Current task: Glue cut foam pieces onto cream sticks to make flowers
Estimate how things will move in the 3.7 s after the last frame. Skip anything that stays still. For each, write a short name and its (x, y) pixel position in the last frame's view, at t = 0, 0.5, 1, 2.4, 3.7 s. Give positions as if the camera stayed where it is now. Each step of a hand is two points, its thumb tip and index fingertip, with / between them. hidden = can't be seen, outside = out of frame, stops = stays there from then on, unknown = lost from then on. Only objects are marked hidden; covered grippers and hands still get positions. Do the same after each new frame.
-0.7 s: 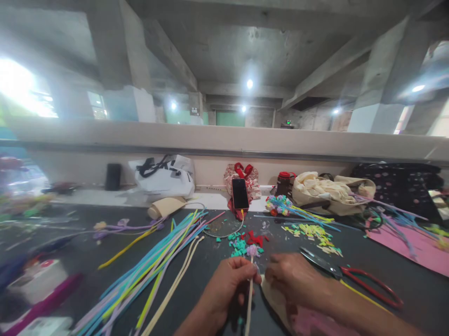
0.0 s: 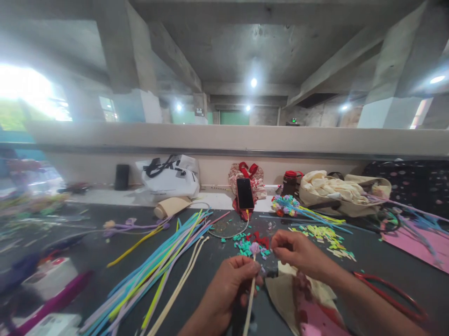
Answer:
cream stick with purple flower head: (252, 289) (256, 288) (257, 289) (258, 297) (254, 288)
left hand: (262, 265)/(257, 273) (266, 265)/(261, 274) (267, 269)/(263, 281) (269, 280)/(263, 285) (268, 266)/(262, 277)
right hand: (279, 254)/(274, 256) (273, 272)/(271, 273) (271, 275)/(268, 277) (272, 264)/(272, 273) (275, 251)/(275, 260)

